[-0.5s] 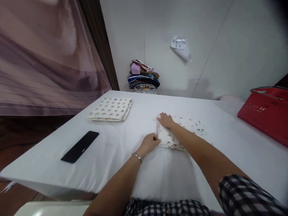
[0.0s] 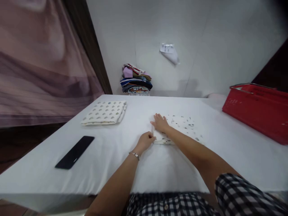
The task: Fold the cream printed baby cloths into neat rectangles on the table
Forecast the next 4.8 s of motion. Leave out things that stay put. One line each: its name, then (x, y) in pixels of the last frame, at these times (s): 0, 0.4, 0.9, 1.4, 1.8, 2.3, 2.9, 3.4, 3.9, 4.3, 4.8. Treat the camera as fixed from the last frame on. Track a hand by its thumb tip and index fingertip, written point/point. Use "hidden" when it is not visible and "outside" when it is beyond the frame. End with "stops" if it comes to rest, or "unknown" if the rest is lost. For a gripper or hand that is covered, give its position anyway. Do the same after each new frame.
left hand: (154, 137)/(152, 139) (154, 136)/(152, 138) (155, 135)/(151, 129) (155, 135)/(152, 129) (155, 136)/(152, 129) (155, 135)/(152, 131) (158, 135)/(152, 128) (165, 144)/(159, 133) (156, 124)/(154, 122) (156, 123)/(157, 122) (156, 122)/(157, 123)
right hand: (150, 123)/(153, 118) (160, 121)/(161, 115) (200, 133)/(201, 137) (197, 137)/(203, 142) (197, 137)/(205, 142) (195, 140)/(204, 144) (199, 137)/(201, 138) (204, 138)/(205, 134) (165, 124)/(163, 124) (158, 122)/(160, 121) (160, 122)/(160, 122)

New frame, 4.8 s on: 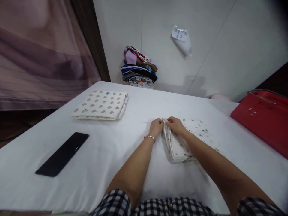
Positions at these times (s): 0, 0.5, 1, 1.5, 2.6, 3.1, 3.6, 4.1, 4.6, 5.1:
left hand: (163, 123)/(164, 124) (162, 123)/(165, 124) (162, 124)/(165, 122) (164, 124)/(165, 124) (165, 117)/(164, 122) (166, 115)/(168, 121) (169, 123)/(163, 123) (167, 127)/(160, 120) (170, 129)/(163, 121) (169, 129)/(160, 121)
right hand: (167, 123)/(166, 122) (166, 122)/(166, 121) (164, 122)/(165, 120) (166, 119)/(166, 119) (168, 130)/(165, 131) (170, 138)/(166, 136) (213, 136)/(208, 133) (213, 133)/(210, 134) (207, 129)/(206, 131) (203, 128)/(205, 131)

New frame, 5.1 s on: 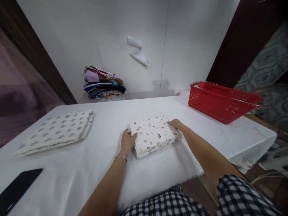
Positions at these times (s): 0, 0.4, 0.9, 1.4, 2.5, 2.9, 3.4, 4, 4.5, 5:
left hand: (136, 133)/(128, 129) (136, 134)/(128, 130) (138, 135)/(131, 129) (138, 135)/(134, 131) (142, 155)/(140, 158) (141, 157)/(141, 158) (145, 156)/(140, 158) (141, 157)/(143, 159) (141, 155)/(143, 154) (142, 160)/(141, 158)
right hand: (167, 122)/(170, 124) (167, 122)/(169, 123) (169, 122)/(170, 121) (153, 135)/(152, 128) (144, 149)/(145, 153) (143, 155)/(142, 153) (146, 151)/(144, 151) (145, 155)/(142, 153) (146, 152)/(144, 151) (147, 153)/(144, 152)

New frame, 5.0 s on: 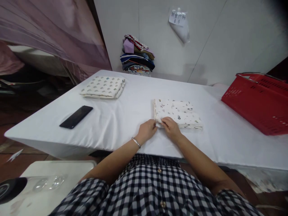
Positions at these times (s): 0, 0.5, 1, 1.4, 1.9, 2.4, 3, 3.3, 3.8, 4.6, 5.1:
left hand: (156, 128)/(156, 126) (155, 127)/(155, 125) (157, 125)/(155, 125) (157, 128)/(154, 126) (158, 127)/(156, 128) (158, 124)/(154, 122) (159, 126)/(157, 124) (158, 125)/(156, 126) (158, 121)/(153, 119) stops
right hand: (162, 123)/(160, 122) (160, 125)/(158, 123) (159, 125)/(158, 123) (160, 124)/(159, 122) (160, 124)/(159, 122) (160, 126)/(159, 123) (161, 122)/(160, 123) (161, 123)/(160, 124) (158, 126)/(157, 124) (199, 119)/(201, 124) (195, 120)/(201, 124)

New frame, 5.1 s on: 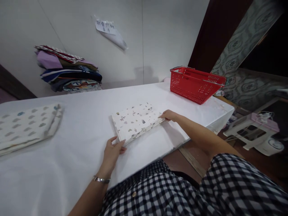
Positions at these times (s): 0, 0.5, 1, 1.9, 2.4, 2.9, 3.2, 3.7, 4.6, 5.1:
folded cream cloth with small animal print: (137, 121) (137, 121) (134, 126) (134, 127) (135, 128) (135, 128) (135, 128) (135, 128) (135, 130) (136, 127)
left hand: (125, 140)/(116, 137) (124, 140)/(117, 137) (106, 142)/(98, 138) (104, 147)/(99, 141) (126, 136)/(124, 129) (126, 137)/(124, 129) (129, 133)/(125, 127) (127, 119)/(120, 114) (117, 125)/(112, 121) unknown

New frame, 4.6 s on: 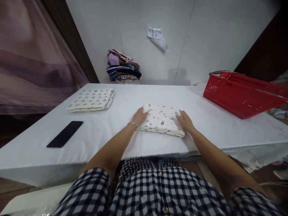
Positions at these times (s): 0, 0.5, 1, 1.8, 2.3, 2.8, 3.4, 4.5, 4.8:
folded cream cloth with small animal print: (162, 120) (161, 119) (161, 118) (153, 102) (153, 103) (154, 103) (153, 104) stops
right hand: (177, 116)/(180, 112) (178, 115)/(179, 118) (177, 114)/(177, 115) (170, 104)/(168, 107) (169, 114)/(169, 114) (169, 115)/(170, 112) (168, 113)/(171, 111) stops

